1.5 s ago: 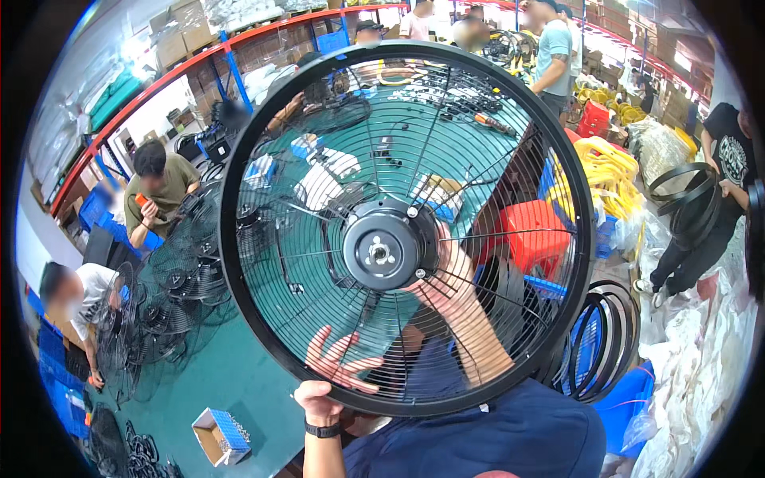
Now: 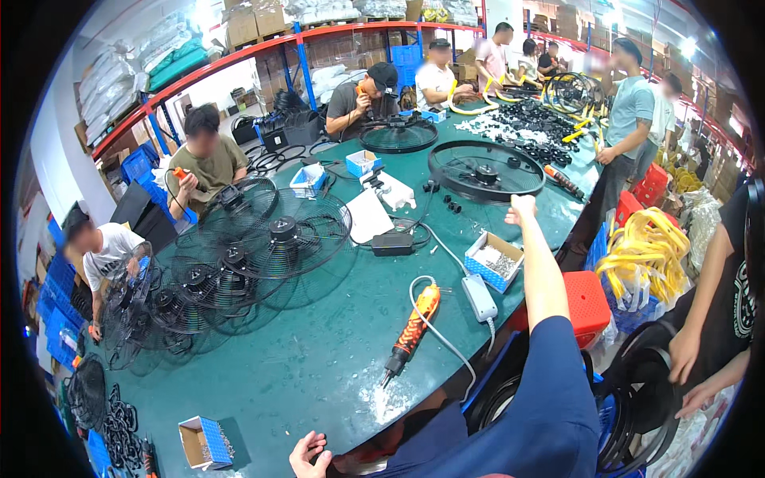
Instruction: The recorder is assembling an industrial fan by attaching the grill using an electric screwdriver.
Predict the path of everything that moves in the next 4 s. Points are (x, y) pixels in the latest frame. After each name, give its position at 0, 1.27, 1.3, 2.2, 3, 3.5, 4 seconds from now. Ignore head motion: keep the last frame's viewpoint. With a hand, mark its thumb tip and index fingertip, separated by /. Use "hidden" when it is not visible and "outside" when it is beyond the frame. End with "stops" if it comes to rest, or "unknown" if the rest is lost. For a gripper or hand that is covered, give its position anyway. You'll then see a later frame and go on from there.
black fan grill with motor and fitted rim: (486, 170) (484, 197) (484, 197) hidden hidden hidden hidden
wide black fan rim ring: hidden hidden hidden (543, 417) (563, 417) (561, 421) (561, 423)
left hand: (327, 452)/(312, 433) (338, 440)/(332, 430) stops
right hand: (511, 192)/(510, 203) (430, 446)/(427, 437) (432, 446)/(430, 436) (546, 421)/(560, 413) (579, 420)/(595, 410) (526, 430)/(547, 413) (630, 445)/(644, 446)

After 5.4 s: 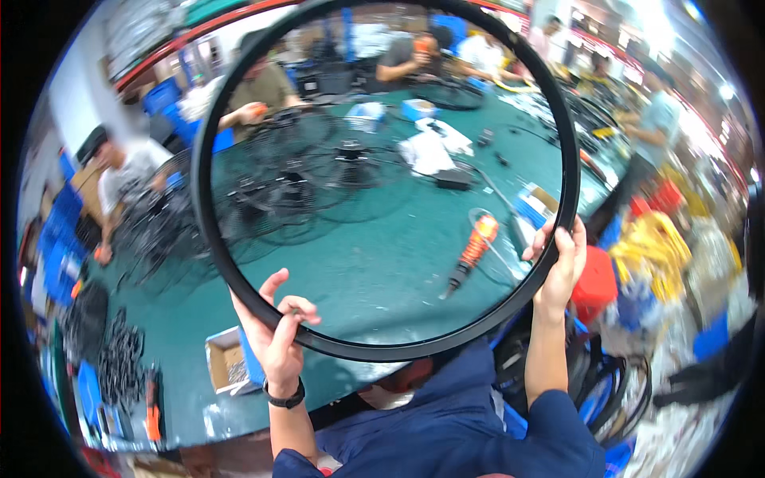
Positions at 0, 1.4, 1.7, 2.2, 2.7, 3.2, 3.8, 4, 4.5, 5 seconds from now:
narrow black fan rim ring: (386, 177) (316, 232) (315, 244) (315, 248) (313, 241) (301, 235) (351, 309) (346, 309) stops
left hand: (289, 313)/(236, 270) (216, 295)/(216, 272) (203, 302)/(210, 280) (207, 301)/(219, 278) (195, 313)/(205, 286) (192, 310)/(201, 283) (302, 343)/(267, 324) (285, 320)/(259, 297) (188, 232)/(177, 233) (101, 241)/(103, 257)
right hand: (562, 230)/(563, 212) (443, 189)/(431, 175) (434, 192)/(423, 180) (444, 193)/(430, 178) (436, 198)/(420, 188) (428, 199)/(417, 187) (437, 263)/(440, 251) (440, 260)/(447, 246) (461, 265)/(462, 262) (463, 267)/(463, 266)

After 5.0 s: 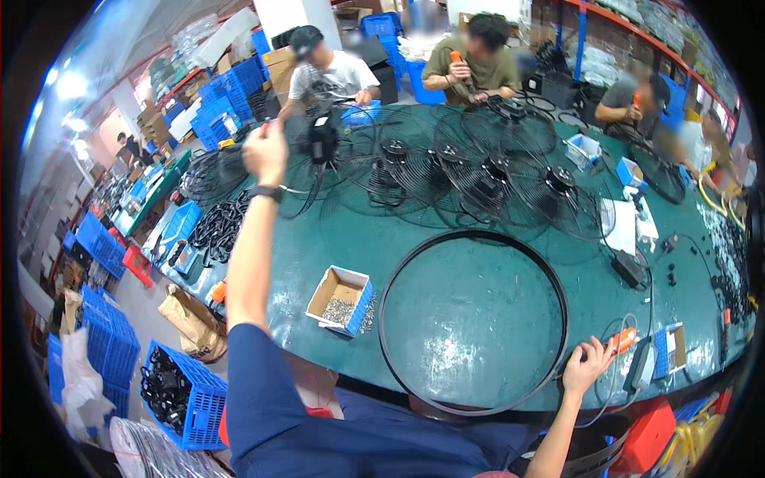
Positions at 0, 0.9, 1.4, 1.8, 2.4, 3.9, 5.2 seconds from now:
narrow black fan rim ring: (473, 323) (473, 323) (473, 323) (473, 323) (486, 321) (488, 330) (489, 330)
black wire fan grill with motor and handle: (323, 146) (382, 220) (454, 391) (494, 354) (503, 333) (487, 324) (513, 327)
left hand: (276, 120)/(271, 134) (156, 220)/(168, 205) (395, 207)/(382, 246) (409, 353)/(399, 331) (447, 399)/(434, 377) (412, 377)/(397, 322) (400, 374)/(384, 315)
right hand: (581, 350)/(582, 349) (575, 330)/(611, 300) (548, 369)/(549, 337) (571, 383)/(576, 318) (567, 352)/(578, 286) (582, 316)/(592, 303) (573, 328)/(583, 312)

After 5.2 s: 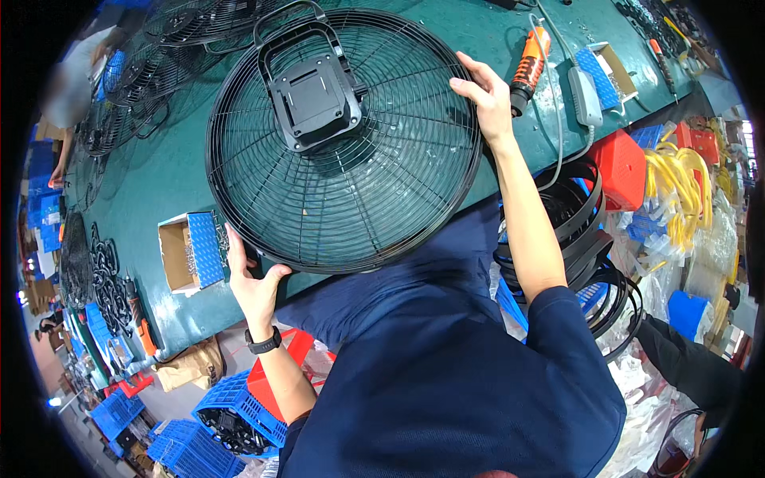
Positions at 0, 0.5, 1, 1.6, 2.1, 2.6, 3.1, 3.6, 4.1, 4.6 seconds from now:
narrow black fan rim ring: (345, 146) (346, 142) (333, 139) (318, 149) (337, 141) (333, 140) (321, 146) (320, 150) (336, 141) (333, 141)
black wire fan grill with motor and handle: (341, 137) (341, 135) (329, 131) (309, 139) (332, 134) (329, 132) (310, 141) (310, 142) (331, 133) (328, 133)
left hand: (293, 268)/(230, 228) (290, 273)/(228, 234) (293, 274)/(225, 235) (308, 275)/(238, 231) (296, 279)/(229, 235) (298, 276)/(229, 234) (314, 263)/(245, 225) (320, 271)/(249, 232) (302, 281)/(230, 249) (306, 281)/(235, 244)
right hand: (453, 83)/(458, 59) (448, 85)/(453, 59) (492, 68)/(468, 53) (476, 78)/(470, 58) (464, 79)/(462, 56) (464, 78)/(463, 57) (490, 76)/(481, 56) (485, 67)/(471, 50) (460, 63)/(447, 44) (461, 64)/(448, 45)

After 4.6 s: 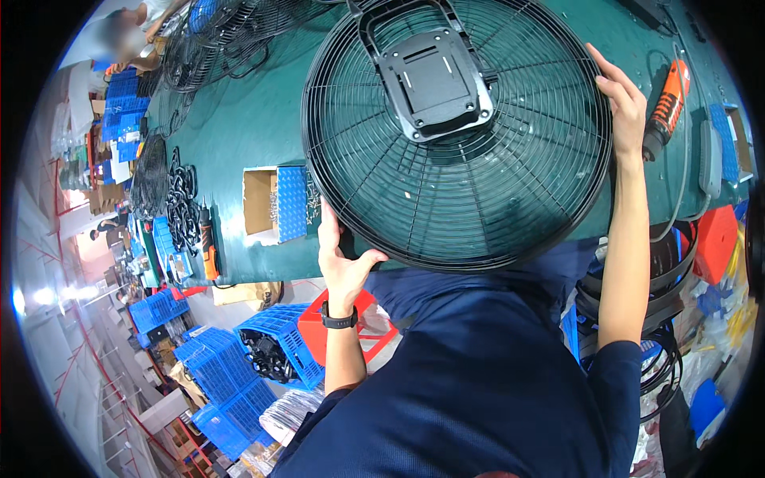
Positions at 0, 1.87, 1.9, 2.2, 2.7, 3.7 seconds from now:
narrow black fan rim ring: (458, 131) (431, 149) stops
black wire fan grill with motor and handle: (454, 122) (426, 142) stops
orange electric screwdriver with gray cord: (666, 109) (678, 116) (681, 116) (688, 110) (691, 170) (556, 444)
small silver screws: hidden hidden hidden hidden (280, 170) (461, 286)
left hand: (391, 256)/(326, 202) (314, 180)/(311, 173) (316, 176)/(314, 170) (308, 174)/(310, 168) (278, 170)/(285, 168) (452, 280)/(467, 280)
right hand: (603, 78)/(592, 51) (639, 85)/(680, 68) (639, 88)/(688, 70) (664, 89)/(687, 82) (735, 167)/(727, 149) (590, 461)/(643, 439)

